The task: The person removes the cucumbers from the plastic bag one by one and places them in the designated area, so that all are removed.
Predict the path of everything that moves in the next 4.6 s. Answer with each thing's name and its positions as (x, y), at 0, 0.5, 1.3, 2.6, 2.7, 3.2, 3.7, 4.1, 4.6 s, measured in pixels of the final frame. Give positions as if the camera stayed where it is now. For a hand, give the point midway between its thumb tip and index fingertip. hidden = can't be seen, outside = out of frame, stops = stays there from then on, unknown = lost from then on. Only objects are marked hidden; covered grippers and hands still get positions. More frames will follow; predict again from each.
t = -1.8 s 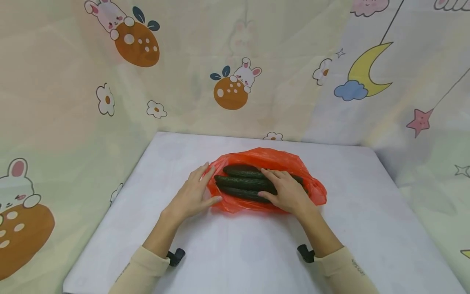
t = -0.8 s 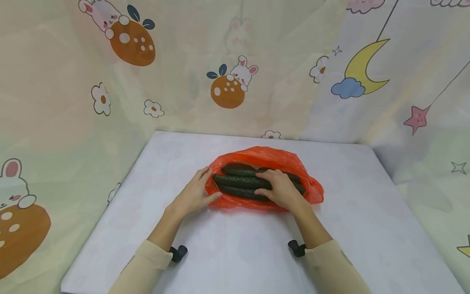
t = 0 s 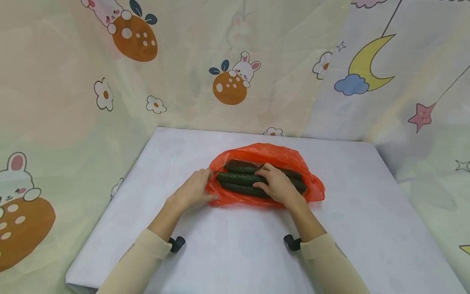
long dark green cucumber: (258, 180) (259, 180) (260, 180) (262, 179) (261, 178) (269, 149) (305, 127) (335, 143) (361, 159)
right hand: (256, 182) (256, 181) (256, 182) (259, 182) (259, 180) (269, 151) (306, 130) (336, 141) (363, 154)

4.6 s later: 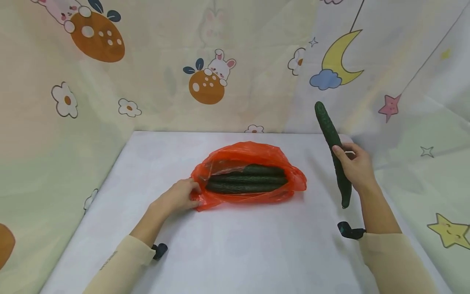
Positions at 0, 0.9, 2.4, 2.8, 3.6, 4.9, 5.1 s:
long dark green cucumber: (336, 153) (363, 171) (358, 174) (359, 176) (362, 184) stops
left hand: (203, 201) (202, 201) (202, 201) (202, 201) (201, 201) (207, 186) (206, 184)
right hand: (339, 148) (366, 162) (365, 172) (359, 167) (327, 155) (289, 156) (280, 157)

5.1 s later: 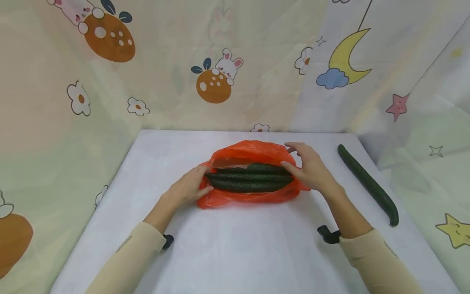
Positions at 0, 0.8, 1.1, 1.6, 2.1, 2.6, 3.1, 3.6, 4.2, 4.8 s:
tapered dark green cucumber: (247, 186) (247, 186) (247, 186) (232, 186) (231, 187) (234, 188) (235, 187) (232, 174) (228, 158) (246, 125)
right hand: (286, 155) (259, 166) (253, 175) (242, 182) (237, 186) (237, 192) (237, 191) (233, 177) (232, 158) (255, 126)

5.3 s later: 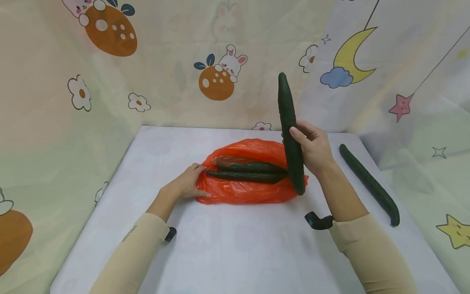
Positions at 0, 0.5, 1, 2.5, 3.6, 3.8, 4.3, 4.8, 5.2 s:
tapered dark green cucumber: (290, 134) (315, 148) (334, 164) (355, 177) (360, 185) stops
right hand: (292, 125) (315, 139) (334, 151) (352, 164) (337, 154) (326, 152) (304, 153) (285, 155) (266, 153)

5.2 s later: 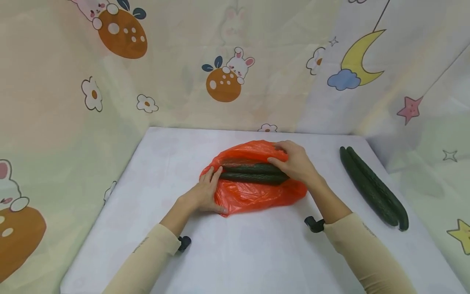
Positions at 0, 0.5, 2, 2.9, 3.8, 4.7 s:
shorter dark green cucumber: (253, 168) (250, 168) (253, 167) (256, 169) (258, 181) (252, 180)
left hand: (227, 190) (224, 182) (220, 177) (221, 182) (218, 185) (216, 189)
right hand: (273, 154) (251, 163) (251, 169) (254, 172) (256, 183) (250, 182)

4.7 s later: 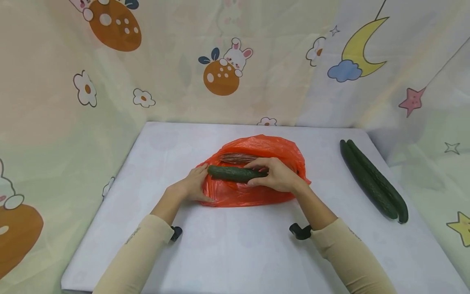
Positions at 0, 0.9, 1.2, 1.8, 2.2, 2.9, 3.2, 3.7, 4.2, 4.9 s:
shorter dark green cucumber: (250, 176) (262, 161) (280, 160) (312, 161) (327, 166) (348, 176) (352, 179) (353, 180) (350, 180) (337, 166)
right hand: (248, 178) (261, 162) (278, 159) (310, 156) (328, 160) (348, 167) (351, 169) (352, 169) (349, 170) (322, 161)

